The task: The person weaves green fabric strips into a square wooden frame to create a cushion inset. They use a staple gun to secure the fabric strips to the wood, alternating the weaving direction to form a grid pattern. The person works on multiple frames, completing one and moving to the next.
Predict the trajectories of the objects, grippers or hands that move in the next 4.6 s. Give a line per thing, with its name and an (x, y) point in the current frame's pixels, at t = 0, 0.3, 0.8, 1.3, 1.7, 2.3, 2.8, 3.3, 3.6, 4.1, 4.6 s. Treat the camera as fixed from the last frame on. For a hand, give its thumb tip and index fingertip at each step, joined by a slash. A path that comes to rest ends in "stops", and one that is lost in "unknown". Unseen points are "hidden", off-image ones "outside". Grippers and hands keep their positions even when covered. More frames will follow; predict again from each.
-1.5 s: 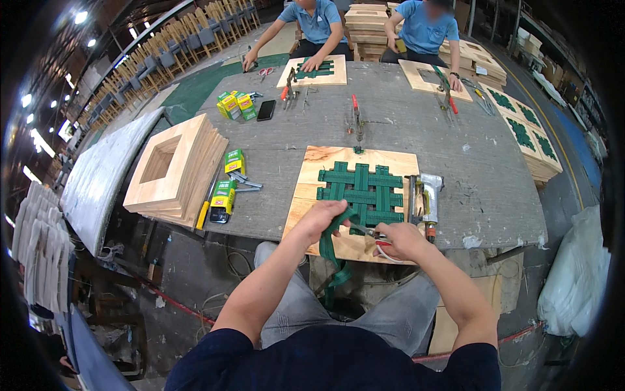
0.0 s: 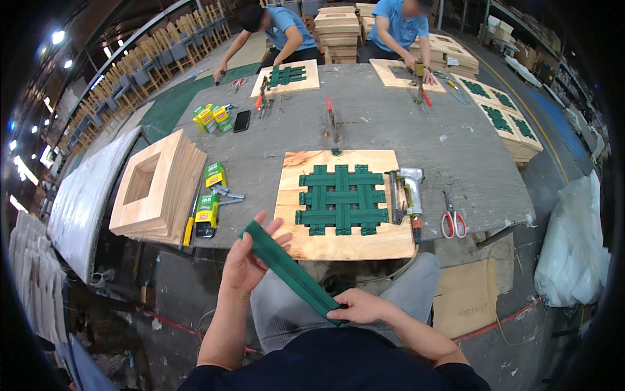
square wooden frame with woven webbing: (341, 202) (341, 202) (341, 202) (341, 202) (335, 202) stops
long green webbing strip: (288, 272) (265, 260) (286, 259) (283, 252) (293, 264) (321, 255) (338, 232) (364, 233) (346, 218) (330, 209) (369, 238)
pneumatic staple gun: (408, 195) (408, 195) (412, 193) (432, 190) stops
left hand: (248, 232)/(265, 213) (242, 237)/(253, 228) (289, 260)/(299, 258) (284, 251)/(292, 252) (291, 260)/(301, 261) (314, 242)/(325, 236) (316, 194)/(319, 193) (336, 202)/(331, 200) (339, 209)/(332, 203) (324, 188)/(323, 189) (321, 190)/(322, 189)
right hand: (329, 319)/(330, 316) (375, 250)/(375, 244) (408, 190)/(421, 188) (434, 183)/(441, 176) (402, 223)/(407, 224) (385, 252)/(395, 245) (370, 277)/(369, 277) (405, 261)/(410, 254) (348, 233)/(349, 220) (331, 213)/(330, 214) (343, 186)/(332, 203)

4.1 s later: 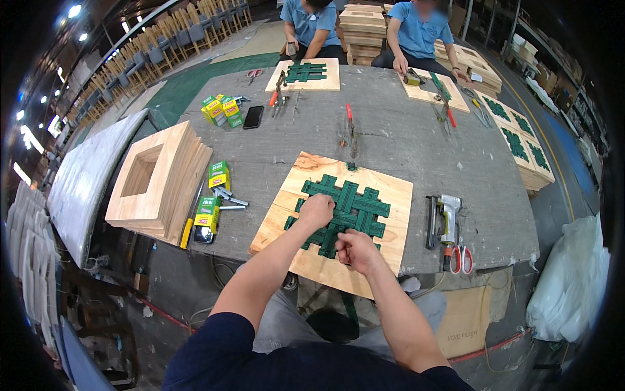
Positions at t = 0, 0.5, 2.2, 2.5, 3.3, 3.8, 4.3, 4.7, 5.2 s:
long green webbing strip: (338, 229) (374, 263) (366, 256) (363, 253) (363, 249) (361, 247) (363, 249) (356, 247) (370, 258)
left hand: (334, 205)/(332, 204) (330, 206)/(332, 204) (322, 175)/(320, 180) (325, 184)/(322, 191) (323, 194)/(317, 189) (313, 182)/(310, 183) (310, 179)/(306, 180) (319, 194)/(314, 178) (323, 193)/(318, 178)
right hand: (339, 234)/(337, 233) (354, 206)/(341, 223) (397, 288)/(402, 286) (384, 238)/(385, 234) (334, 189)/(331, 185) (321, 176)/(322, 175) (319, 176)/(322, 175) (318, 176)/(322, 173) (451, 215)/(459, 218)

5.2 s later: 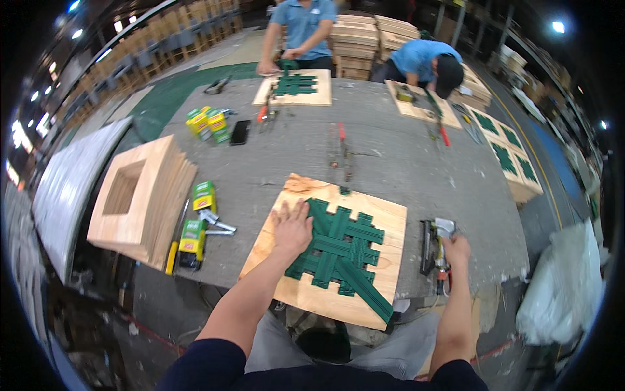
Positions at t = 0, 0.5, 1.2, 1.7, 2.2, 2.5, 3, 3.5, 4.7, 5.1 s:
long green webbing strip: (357, 282) (354, 281) (357, 281) (357, 281) (360, 282) (359, 281) (356, 281) (360, 285) (350, 289) (353, 295)
pneumatic staple gun: (438, 246) (443, 234) (327, 211) (324, 212) (323, 213) (318, 215) (319, 214) (328, 213) (429, 244) (429, 244)
left hand: (307, 218)/(301, 202) (304, 218)/(297, 201) (305, 218)/(298, 202) (305, 217)/(299, 202) (299, 216)/(297, 206) (296, 216)/(293, 208) (290, 214)/(288, 208) (291, 215)/(290, 210) (297, 278)/(293, 265) (352, 313)/(359, 319)
right hand: (436, 235)/(444, 237) (438, 222)/(443, 218) (305, 197)/(315, 198) (303, 201)/(311, 199) (301, 201)/(309, 203) (299, 203)/(307, 205) (300, 204)/(308, 205) (307, 201)/(316, 198) (372, 309)/(378, 306) (376, 319)/(367, 326)

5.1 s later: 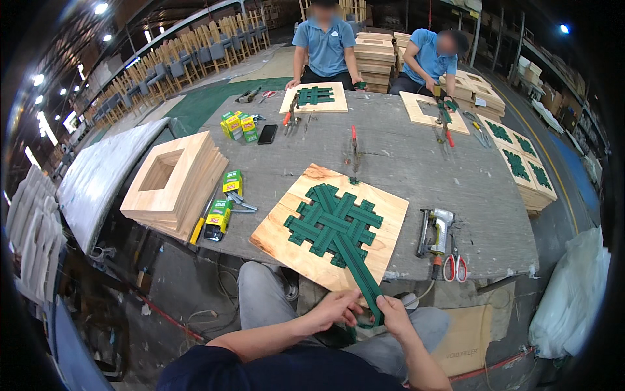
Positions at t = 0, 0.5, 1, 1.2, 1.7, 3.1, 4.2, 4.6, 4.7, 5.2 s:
long green webbing strip: (359, 272) (355, 283) (347, 264) (349, 268) (357, 287) (358, 281) (356, 281) (356, 281) (357, 282) (364, 278)
red and white scissors: (454, 262) (454, 262) (454, 262) (454, 262) (454, 262) (454, 262) (451, 263) (453, 245) stops
pneumatic staple gun: (437, 234) (437, 234) (437, 234) (437, 234) (437, 234) (437, 234) (437, 234) (437, 234) (432, 230) (451, 237)
left hand: (356, 287)/(363, 297) (370, 308)/(366, 330) (340, 318)/(342, 290) (343, 300)/(355, 262) (333, 295)/(358, 268) (365, 326)/(365, 316) (378, 309)/(382, 301) (376, 310)/(380, 302) (377, 310)/(381, 301) (381, 306)/(379, 297)
right hand: (379, 297)/(370, 306) (387, 284)/(376, 291) (350, 271)/(345, 278) (350, 275)/(344, 281) (365, 305)/(360, 314) (369, 311)/(366, 304) (451, 252)/(460, 245) (446, 230)/(453, 234) (437, 231)/(444, 238) (455, 224)/(459, 223)

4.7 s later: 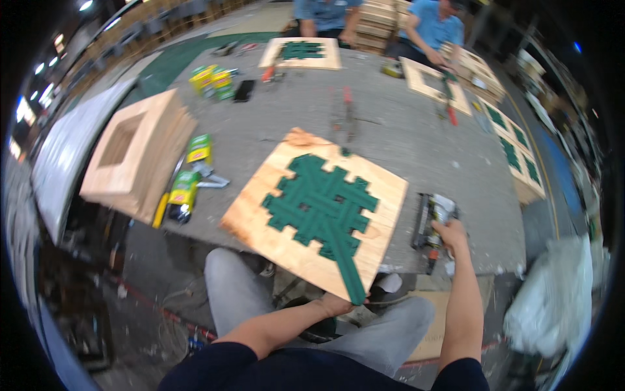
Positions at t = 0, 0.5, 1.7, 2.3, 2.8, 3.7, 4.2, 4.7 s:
long green webbing strip: (348, 270) (356, 267) (359, 268) (360, 280) (316, 270) (320, 269) (316, 267) (311, 258)
pneumatic staple gun: (436, 223) (465, 245) (370, 288) (395, 287) (382, 283) (367, 289) (418, 266) (420, 233)
left hand: (367, 303)/(372, 293) (373, 299)/(370, 289) (376, 304)/(378, 296) (371, 314)/(366, 322) (348, 218)/(352, 229) (349, 218)/(352, 230) (342, 218)/(343, 230) (336, 218)/(338, 229)
right hand: (438, 223)/(445, 231) (467, 228)/(471, 227) (357, 282)/(362, 276) (383, 279)/(390, 265) (366, 275)/(372, 266) (349, 281)/(356, 274) (425, 239)/(425, 242) (429, 227)/(436, 239)

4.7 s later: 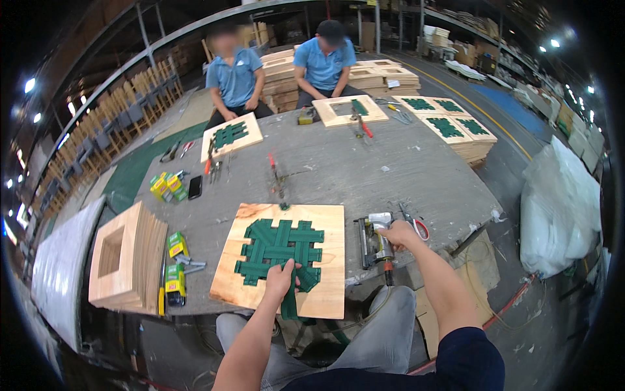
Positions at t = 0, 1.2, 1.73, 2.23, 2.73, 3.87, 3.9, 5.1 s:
long green webbing strip: (290, 298) (297, 298) (298, 299) (240, 285) (245, 287) (253, 279) (253, 279) (282, 340)
red and white scissors: (415, 224) (355, 270) (340, 278) (401, 249) (424, 233) stops
pneumatic staple gun: (377, 239) (382, 232) (382, 232) (382, 232) (379, 238) hidden hidden (389, 225)
red-handled toggle clamp: (277, 180) (277, 180) (277, 180) (277, 180) (277, 180) (300, 177) (299, 175) (275, 163)
left hand: (295, 259)/(302, 267) (305, 266)/(312, 274) (311, 269)/(317, 275) (239, 272)/(235, 259) (234, 252)/(232, 247) (257, 272)/(257, 257) (257, 272)/(256, 257) (276, 327)/(286, 323)
right hand: (381, 229)/(395, 236) (362, 277)/(356, 262) (350, 281)/(340, 273) (389, 243)/(402, 228) (387, 231)/(395, 226) (271, 137)/(276, 140) (269, 134)/(274, 138) (333, 275)/(328, 280)

